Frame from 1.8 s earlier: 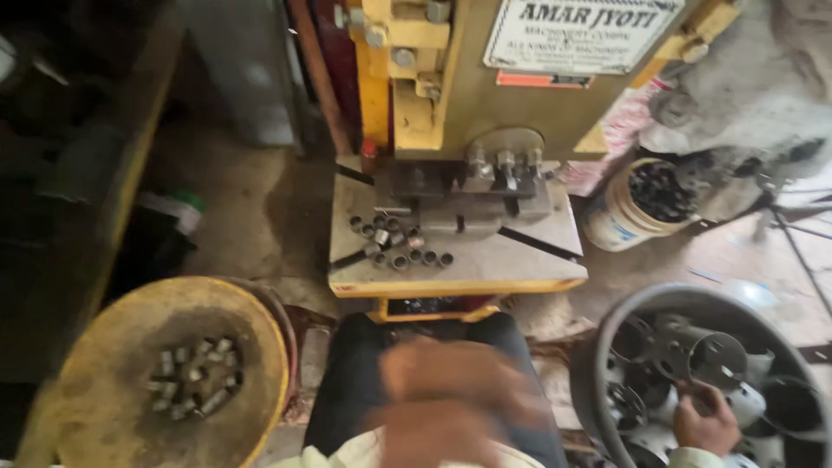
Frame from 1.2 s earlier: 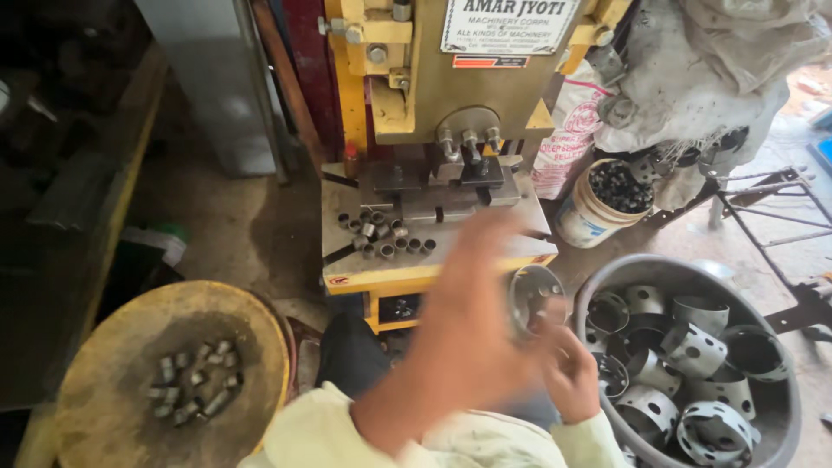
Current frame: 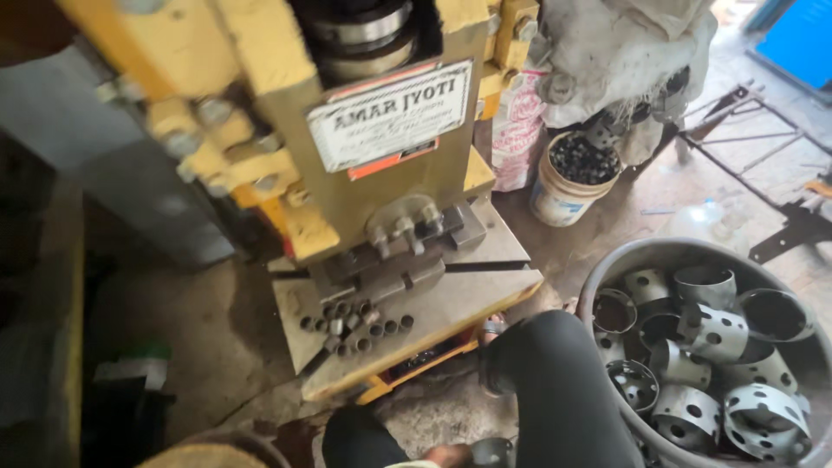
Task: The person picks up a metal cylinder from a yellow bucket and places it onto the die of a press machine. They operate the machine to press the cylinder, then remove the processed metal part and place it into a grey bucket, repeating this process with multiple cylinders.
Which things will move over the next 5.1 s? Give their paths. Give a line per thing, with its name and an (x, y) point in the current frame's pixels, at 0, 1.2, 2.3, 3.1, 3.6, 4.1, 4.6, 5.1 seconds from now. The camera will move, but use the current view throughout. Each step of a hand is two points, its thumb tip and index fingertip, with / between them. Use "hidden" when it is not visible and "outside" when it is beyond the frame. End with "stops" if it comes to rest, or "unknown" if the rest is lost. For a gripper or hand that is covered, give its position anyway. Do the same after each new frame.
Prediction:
large perforated metal cylinder: (491, 454) (451, 347) (458, 298) (414, 246) stops
small metal bushing: hidden hidden hidden (378, 265) (360, 252) (359, 252) hidden hidden
left hand: (448, 375)/(444, 375) (439, 379)/(415, 341) outside (391, 270)/(373, 256) (384, 239)/(374, 237) (386, 239)/(377, 238) (391, 235)/(379, 228) (388, 230)/(379, 227)

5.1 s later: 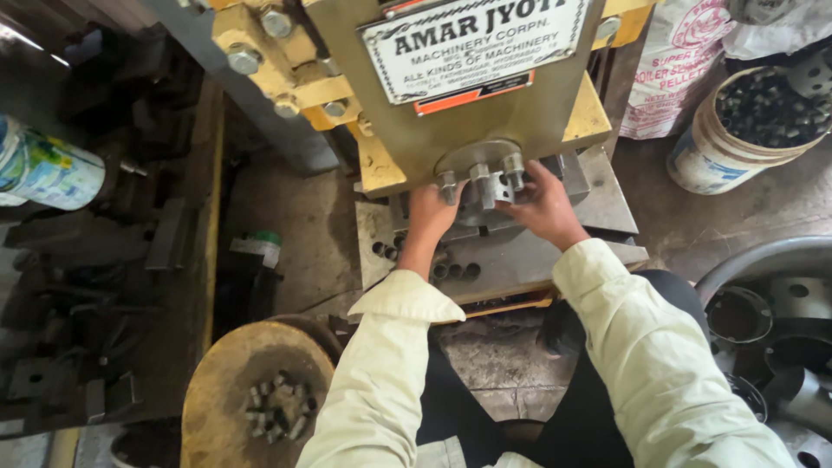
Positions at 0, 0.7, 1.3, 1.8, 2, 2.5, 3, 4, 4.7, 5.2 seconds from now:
large perforated metal cylinder: (486, 199) (498, 199) (503, 200) (498, 203) (499, 204) (498, 201) (496, 202) (497, 201) (471, 346) (484, 339)
left hand: (465, 178)/(457, 173) (474, 178)/(462, 171) (477, 181)/(467, 175) (481, 184)/(467, 172) (480, 201)/(461, 177) (471, 223)/(445, 176) (471, 218)/(447, 175) (473, 217)/(449, 169) (377, 363)/(368, 331) (327, 381)/(299, 377)
right hand: (497, 204)/(517, 166) (507, 199)/(516, 172) (498, 202)/(510, 179) (506, 204)/(512, 174) (501, 204)/(512, 175) (506, 204)/(514, 177) (508, 204)/(513, 175) (502, 204)/(514, 176) (489, 365)/(493, 319) (502, 354)/(497, 321)

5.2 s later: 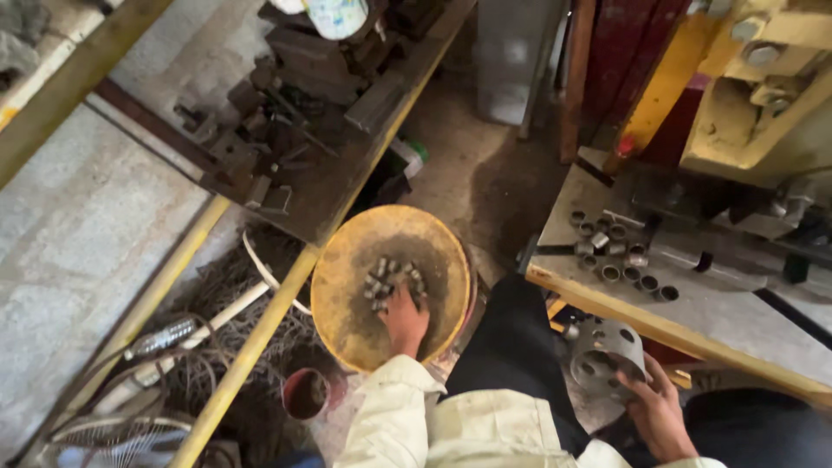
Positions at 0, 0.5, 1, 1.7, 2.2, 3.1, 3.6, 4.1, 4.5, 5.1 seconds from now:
large perforated metal cylinder: (607, 356) (665, 300) (729, 248) (711, 248) (716, 245) (726, 244) (727, 244) (730, 244) (727, 243) (722, 244)
small metal bushing: (572, 333) (615, 280) hidden hidden hidden hidden hidden hidden hidden hidden
small metal bushing: hidden (441, 287) (685, 229) hidden hidden hidden hidden hidden hidden hidden
left hand: (424, 300)/(403, 282) (455, 289)/(447, 279) (716, 241)/(711, 214) (704, 225)/(676, 215) (719, 225)/(699, 206) (726, 224)/(712, 192) (728, 225)/(714, 202) (744, 219)/(732, 197) (708, 212)/(702, 195) (681, 245)/(680, 195)
right hand: (624, 379)/(628, 349) (678, 342)/(707, 300) (735, 256)/(760, 237) (728, 257)/(756, 240) (731, 257)/(761, 232) (738, 255)/(767, 230) (738, 254)/(763, 233) stops

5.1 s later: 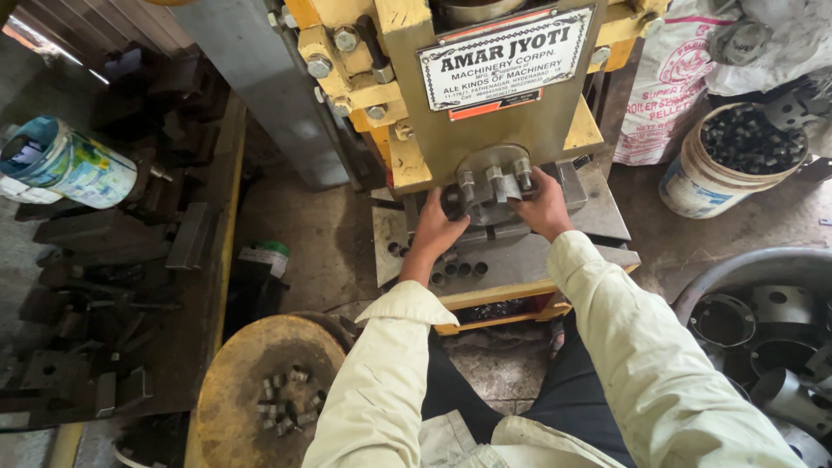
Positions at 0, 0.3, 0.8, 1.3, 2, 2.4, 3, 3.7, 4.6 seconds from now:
large perforated metal cylinder: (494, 199) (495, 199) (492, 203) (457, 313) (418, 352) (421, 358) (450, 359) (456, 336) (474, 323)
small metal bushing: hidden hidden hidden hidden (324, 398) (307, 385) (388, 346) (389, 346) (435, 311)
left hand: (468, 217)/(445, 180) (470, 214)/(450, 176) (477, 225)/(456, 187) (337, 344)/(315, 324) (334, 404)/(308, 392) (321, 379)/(310, 368) (389, 367)/(385, 336) (394, 353)/(375, 323) (455, 328)/(469, 297)
right hand: (509, 200)/(515, 177) (509, 200)/(517, 179) (507, 215)/(525, 174) (478, 342)/(483, 291) (460, 369)/(439, 345) (459, 375)/(443, 355) (464, 369)/(488, 355) (473, 372)/(485, 306) (488, 353)/(501, 290)

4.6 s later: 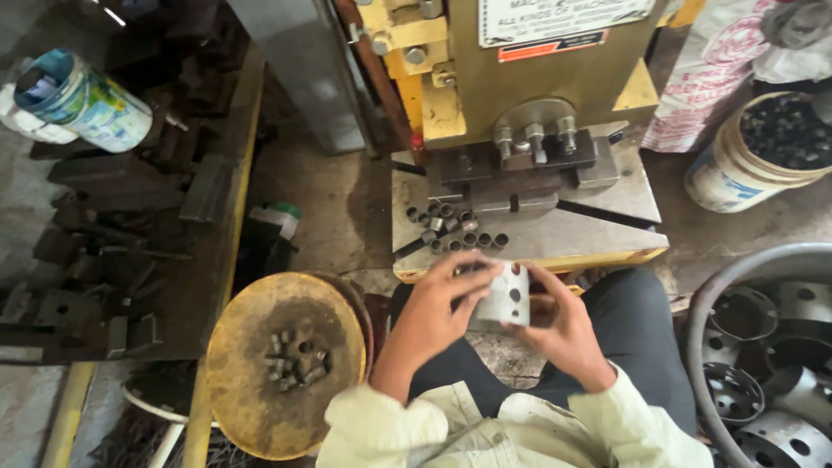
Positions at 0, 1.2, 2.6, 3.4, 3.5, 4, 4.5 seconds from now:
large perforated metal cylinder: (499, 294) (521, 174) stops
left hand: (482, 294)/(500, 264) (504, 156)/(490, 146) (512, 159)/(497, 157) (509, 152)/(501, 160) (510, 153)/(501, 163) (512, 158)/(495, 151) (508, 153)/(492, 146)
right hand: (508, 326)/(526, 265) (532, 182)/(537, 165) (536, 180)/(543, 160) (533, 176)/(539, 153) (533, 176)/(539, 154) (530, 178)/(538, 153) (525, 179)/(540, 151)

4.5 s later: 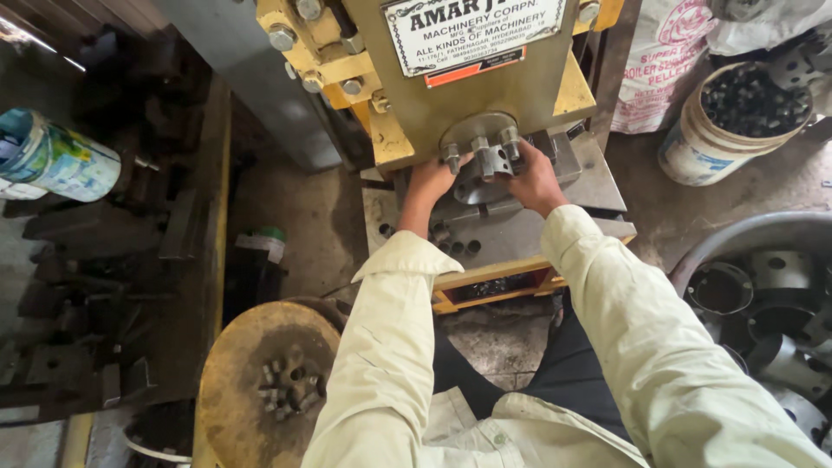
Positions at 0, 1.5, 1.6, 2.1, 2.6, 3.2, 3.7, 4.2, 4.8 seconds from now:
large perforated metal cylinder: (485, 174) (484, 171) (485, 172) (487, 169) (487, 170) (478, 204) (426, 322) (404, 335) (455, 352)
left hand: (470, 153)/(454, 146) (462, 184)/(444, 154) (463, 188)/(447, 158) (465, 185)/(443, 148) (466, 186)/(446, 154) (461, 238)/(443, 186) (328, 355)/(304, 334) (326, 390)/(306, 366) (313, 362)/(292, 356)
right hand: (488, 179)/(499, 149) (488, 175)/(497, 153) (488, 176)/(498, 154) (490, 175)/(499, 150) (500, 172)/(506, 155) (491, 237)/(510, 172) (466, 351)/(444, 331) (446, 356)/(417, 347) (475, 332)/(460, 319)

